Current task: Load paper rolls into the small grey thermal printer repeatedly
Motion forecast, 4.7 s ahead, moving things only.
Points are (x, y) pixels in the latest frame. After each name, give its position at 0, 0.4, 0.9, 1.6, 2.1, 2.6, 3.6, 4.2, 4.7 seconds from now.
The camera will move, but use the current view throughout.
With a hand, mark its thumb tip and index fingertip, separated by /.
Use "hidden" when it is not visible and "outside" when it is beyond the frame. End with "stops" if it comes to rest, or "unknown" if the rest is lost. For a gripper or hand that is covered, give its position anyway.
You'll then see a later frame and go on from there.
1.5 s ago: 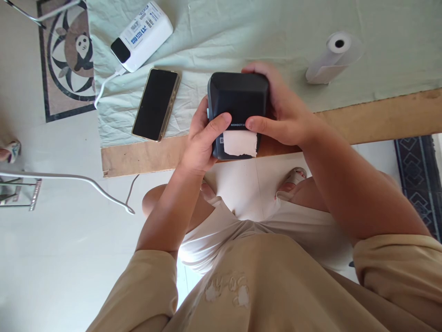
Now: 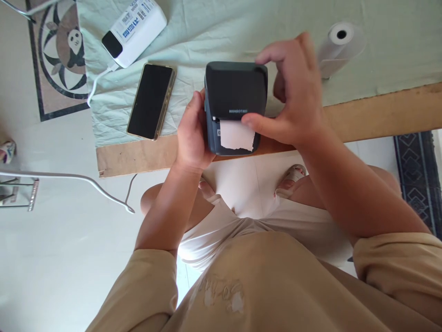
thin paper roll with wide black core: hidden (239, 102) (243, 112) (281, 62) (272, 78) stops
thick paper roll with small core: (335, 49) (335, 49) (335, 49) (335, 49) (335, 49) (326, 48) (334, 35) (314, 51) hidden
left hand: (200, 80)/(225, 93) (214, 82)/(230, 94) (219, 94)/(234, 99) (199, 90)/(221, 92) (202, 85)/(220, 99) (209, 92)/(225, 96) (209, 90)/(221, 99) (210, 93)/(220, 100) (211, 88)/(227, 91)
right hand: (239, 119)/(251, 70) (278, 34)/(295, 62) (245, 122)/(240, 105) (263, 86)/(276, 66) unknown

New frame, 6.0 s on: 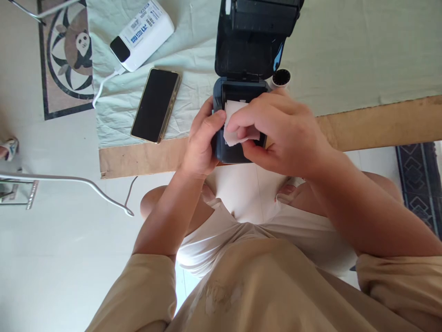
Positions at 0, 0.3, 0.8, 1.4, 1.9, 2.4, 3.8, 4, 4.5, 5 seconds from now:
small grey thermal printer: (240, 115) (239, 115) (243, 119) (244, 117) (244, 118) (243, 119) (242, 120) (246, 118) (249, 118) (244, 115)
thick paper roll with small core: (240, 118) (238, 117) (245, 123) hidden hidden hidden hidden (253, 115) (254, 116) (395, 16)
left hand: (226, 106)/(223, 123) (234, 115)/(229, 120) (245, 128)/(234, 101) (246, 139)/(231, 95) (244, 141)/(231, 92) (237, 119)/(228, 92) (213, 92)/(238, 88) (230, 101)/(243, 91) (240, 100)/(249, 98) (226, 97)/(236, 99)
right hand: (254, 134)/(230, 137) (251, 138)/(230, 149) (299, 71)/(301, 10) (260, 118)/(265, 112) (259, 127)/(261, 117) (251, 134)/(245, 91) (252, 133)/(246, 84) (286, 67)/(285, 44) (258, 122)/(251, 107) (370, 28)/(377, 8)

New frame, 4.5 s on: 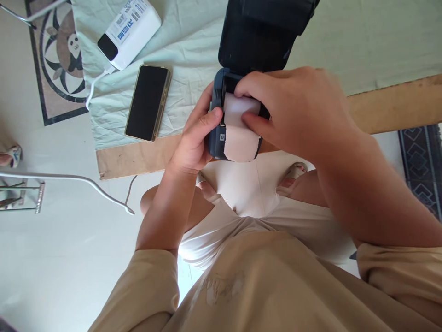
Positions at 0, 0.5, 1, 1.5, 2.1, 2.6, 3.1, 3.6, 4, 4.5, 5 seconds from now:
small grey thermal printer: (238, 110) (233, 108) (231, 108) (229, 107) (229, 107) (230, 107) (232, 107) stops
thin paper roll with wide black core: (263, 77) (263, 77) (263, 77) (269, 73) (282, 64) (283, 61) (283, 66) (270, 59) (244, 81) (234, 101) (234, 95)
thick paper roll with small core: (242, 107) outside (322, 39) stops
left hand: (225, 91)/(237, 89) (213, 89)/(224, 91) (214, 92)/(223, 90) (208, 90)/(221, 88) (208, 91)/(220, 86) (209, 95)/(220, 88) (209, 96)/(221, 90) (214, 96)/(226, 82) (215, 96)/(225, 89) (218, 97)/(225, 91) (219, 99)/(226, 90)
right hand: (249, 114)/(242, 99) (359, 5)/outside (306, 71)/(319, 26) (266, 89)/(258, 61) (282, 70)/(282, 49) (291, 52)/(285, 39) (284, 58)/(278, 44) (278, 84)/(285, 9) (251, 103)/(235, 73) (245, 103)/(243, 107) (247, 107)/(241, 103)

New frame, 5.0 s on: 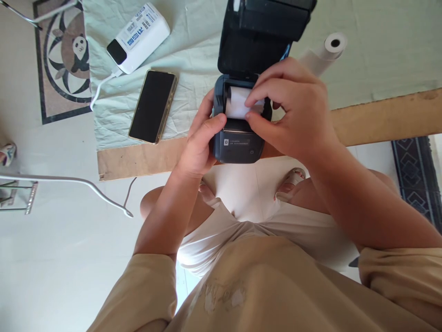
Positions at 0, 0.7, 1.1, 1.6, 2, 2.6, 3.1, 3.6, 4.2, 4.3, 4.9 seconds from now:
thin paper roll with wide black core: (244, 102) (241, 116) (244, 119) (246, 121) hidden hidden hidden hidden hidden hidden hidden
left hand: (227, 105)/(233, 97) (227, 108)/(233, 109) (240, 128)/(231, 103) (238, 140)/(231, 100) (238, 140)/(228, 102) (229, 112)/(229, 97) (227, 116)/(227, 98) (228, 114)/(228, 96) (202, 95)/(226, 96) (202, 94)/(227, 95) (214, 95)/(226, 97)
right hand: (252, 114)/(247, 110) (250, 131)/(239, 139) (269, 109)/(260, 101) (279, 84)/(273, 78) (264, 123)/(268, 107) (243, 124)/(244, 79) (243, 124)/(243, 79) (244, 126)/(242, 80) (249, 105)/(248, 74) (250, 110)/(248, 72) (243, 137)/(239, 74)

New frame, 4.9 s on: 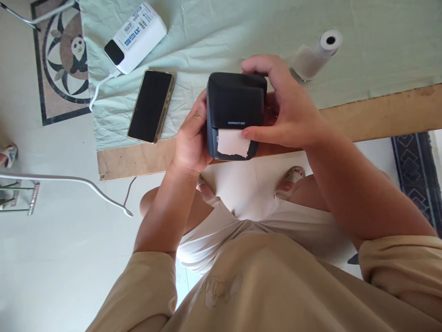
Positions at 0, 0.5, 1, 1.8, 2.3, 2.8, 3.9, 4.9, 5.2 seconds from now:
thin paper roll with wide black core: hidden (240, 110) (245, 118) (284, 78) (278, 89) stops
thick paper roll with small core: (320, 53) (320, 53) (320, 53) (320, 53) (320, 53) (337, 54) (314, 39) (323, 28) (322, 41)
left hand: (210, 94)/(222, 96) (214, 95)/(230, 95) (222, 101)/(235, 104) (212, 96)/(227, 102) (213, 98)/(227, 102) (212, 101)/(227, 104) (212, 96)/(228, 104) stops
right hand: (239, 135)/(235, 73) (272, 54)/(299, 55) (249, 126)/(240, 106) (267, 99)/(276, 75) (330, 58)/(336, 23) (353, 72)/(339, 35) (308, 74)/outside (319, 61)/outside (321, 58)/(330, 17)

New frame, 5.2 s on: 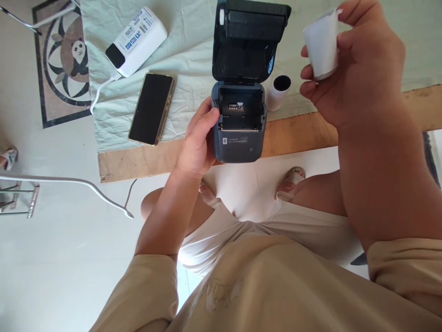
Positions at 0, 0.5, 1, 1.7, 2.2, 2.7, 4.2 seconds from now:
thick paper roll with small core: (322, 45) (318, 53) (306, 81) (307, 79) (305, 76) (326, 50) (335, 39)
left hand: (215, 99)/(228, 104) (214, 100)/(230, 104) (215, 98)/(230, 103) (214, 98)/(231, 104) (214, 99)/(230, 106) (214, 99)/(229, 107) (203, 99)/(228, 104)
right hand: (320, 60)/(328, 21) (314, 60)/(336, 24) (294, 88)/(298, 84) (303, 81)/(306, 75) (298, 77)/(296, 73) (320, 61)/(327, 29) (287, 68)/(330, 19)

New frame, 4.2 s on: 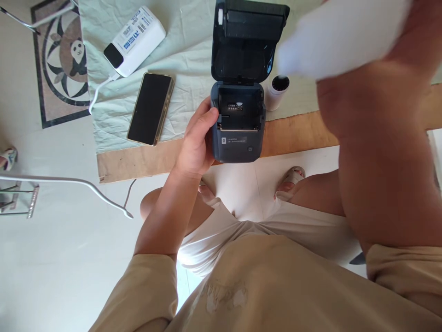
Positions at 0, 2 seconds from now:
small grey thermal printer: (238, 118) (225, 99)
thick paper roll with small core: (331, 39) (221, 147)
left hand: (201, 99)/(226, 104) (211, 150)/(237, 102)
right hand: (284, 67)/(327, 18) (224, 160)/(245, 156)

